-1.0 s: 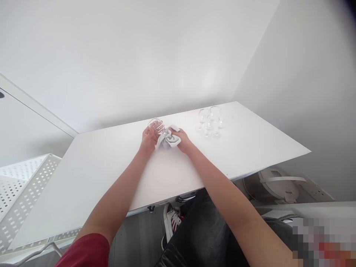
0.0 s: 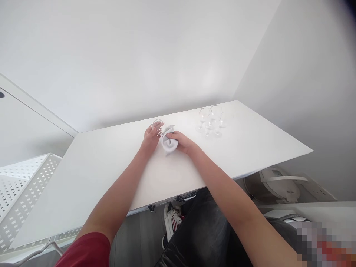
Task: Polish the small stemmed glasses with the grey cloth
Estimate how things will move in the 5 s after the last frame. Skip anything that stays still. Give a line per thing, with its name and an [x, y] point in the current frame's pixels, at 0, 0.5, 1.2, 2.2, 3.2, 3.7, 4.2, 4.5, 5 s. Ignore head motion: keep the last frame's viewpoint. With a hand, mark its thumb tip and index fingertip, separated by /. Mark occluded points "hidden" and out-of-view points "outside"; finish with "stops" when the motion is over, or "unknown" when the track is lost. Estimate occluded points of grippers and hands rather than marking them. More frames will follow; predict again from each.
grey cloth: [169, 141] [167, 133] [166, 134] [174, 130] [173, 135] [174, 135] [163, 144] [161, 144] [174, 151]
small stemmed glass: [159, 128] [159, 128] [158, 127] [159, 128] [159, 128] [154, 126] [158, 126] [159, 127] [174, 130]
left hand: [154, 126]/[159, 123] [153, 124]/[163, 122] [154, 126]/[159, 121] [164, 135]/[162, 123] [159, 130]/[161, 125] [152, 129]/[154, 118] [162, 129]/[159, 121] [163, 130]/[159, 121] [160, 127]/[159, 120]
right hand: [165, 134]/[164, 137] [170, 124]/[167, 128] [167, 128]/[167, 130] [173, 127]/[173, 125] [174, 122]/[175, 129] [176, 123]/[176, 127] [166, 146]/[158, 140] [166, 146]/[161, 142] [179, 154]/[174, 147]

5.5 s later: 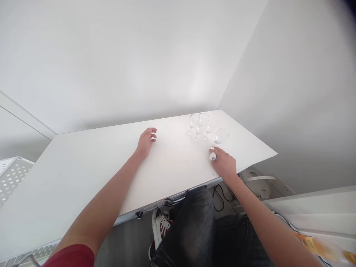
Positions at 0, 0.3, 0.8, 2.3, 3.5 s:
grey cloth: [213, 156] [213, 153] [200, 159] [160, 151] [137, 170]
left hand: [151, 129]/[156, 131] [151, 129]/[156, 133] [157, 132]/[152, 144] [165, 139]/[166, 139] [158, 164]/[155, 169]
right hand: [214, 158]/[209, 151] [214, 155]/[210, 148] [202, 160]/[201, 157] [166, 138]/[163, 139] [202, 121]/[198, 119]

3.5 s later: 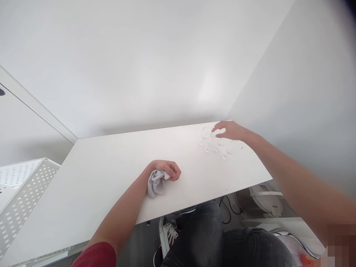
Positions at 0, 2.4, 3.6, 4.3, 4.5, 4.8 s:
grey cloth: [157, 182] [159, 187] [158, 186] [158, 186] [161, 182] [178, 164]
small stemmed glass: [233, 150] [233, 150] [180, 143] [151, 145] stops
small stemmed glass: [215, 134] [136, 145] stops
left hand: [177, 178]/[173, 181] [181, 182]/[180, 182] [179, 185]/[175, 187] [178, 185]/[174, 187] [181, 172]/[178, 176] [175, 144]/[175, 149]
right hand: [217, 135]/[213, 132] [135, 150]/[128, 142] [174, 146]/[176, 136] [154, 154]/[149, 142] [165, 145]/[165, 136] [181, 152]/[180, 151]

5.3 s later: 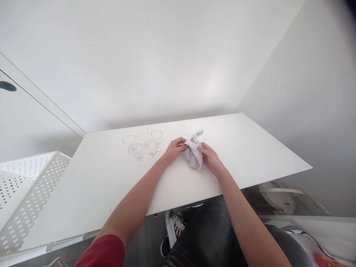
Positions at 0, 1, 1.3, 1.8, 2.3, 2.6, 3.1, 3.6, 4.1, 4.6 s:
grey cloth: [194, 151] [200, 157] [201, 159] [206, 157] [204, 156] [208, 153] [202, 152] [196, 138] [166, 132] [168, 133]
left hand: [189, 144]/[187, 145] [193, 149]/[190, 149] [193, 152]/[190, 141] [189, 147]/[187, 139] [194, 154]/[194, 147] [192, 147]/[189, 147] [184, 139]/[184, 142] [180, 138]/[181, 141] [167, 135]/[176, 127] [175, 137]/[177, 137]
right hand: [198, 147]/[199, 151] [211, 146]/[208, 148] [214, 149]/[215, 140] [232, 150]/[225, 147] [221, 157]/[219, 153] [229, 150]/[225, 150] [218, 146]/[215, 146] [213, 126]/[216, 133] [160, 138]/[156, 138] [167, 138]/[167, 138]

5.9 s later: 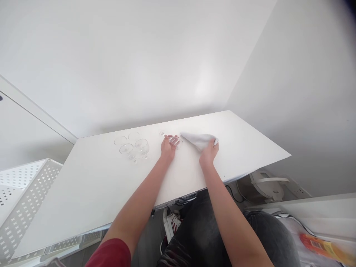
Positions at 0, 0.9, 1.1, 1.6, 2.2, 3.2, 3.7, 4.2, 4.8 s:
grey cloth: [200, 141] [187, 144] [187, 141] [189, 139] [192, 141] [195, 142] [196, 138] [206, 135] [200, 137]
small stemmed glass: [172, 139] [178, 139] [181, 137] [183, 134] [184, 137] [186, 140] [198, 149] [197, 139] [197, 139]
left hand: [165, 134]/[171, 137] [177, 132]/[179, 133] [179, 133]/[182, 134] [183, 135]/[183, 130] [187, 138]/[186, 132] [192, 143]/[191, 138] [198, 151]/[200, 149] [196, 146]/[198, 142] [196, 145]/[197, 140]
right hand: [213, 139]/[210, 137] [190, 142]/[187, 131] [191, 145]/[188, 133] [192, 143]/[191, 131] [195, 143]/[194, 132] [197, 144]/[196, 134] [203, 135]/[204, 131] [217, 134]/[217, 135] [209, 130]/[200, 133]

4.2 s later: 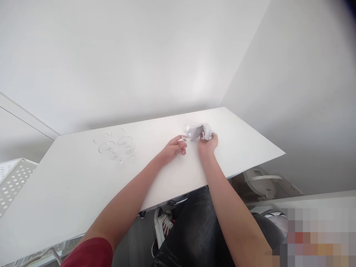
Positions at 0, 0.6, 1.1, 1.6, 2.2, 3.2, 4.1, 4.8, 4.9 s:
grey cloth: [199, 132] [192, 134] [189, 138] [187, 136] [188, 136] [189, 137] [179, 151] [176, 152] [181, 154]
small stemmed glass: [187, 136] [187, 136] [187, 138] [187, 139] [189, 139] [188, 140] [178, 138] [173, 137] [173, 136]
left hand: [187, 143]/[190, 139] [187, 143]/[188, 138] [189, 145]/[186, 149] [187, 143]/[184, 148] [188, 143]/[188, 146] [187, 143]/[187, 145] [173, 132]/[179, 133] [170, 131]/[175, 130] [169, 130]/[177, 131]
right hand: [211, 131]/[210, 132] [202, 126]/[192, 130] [193, 132]/[192, 129] [193, 130]/[191, 127] [199, 128]/[194, 129] [195, 130]/[190, 126] [174, 145]/[174, 141] [173, 144]/[173, 144] [176, 142]/[175, 145]

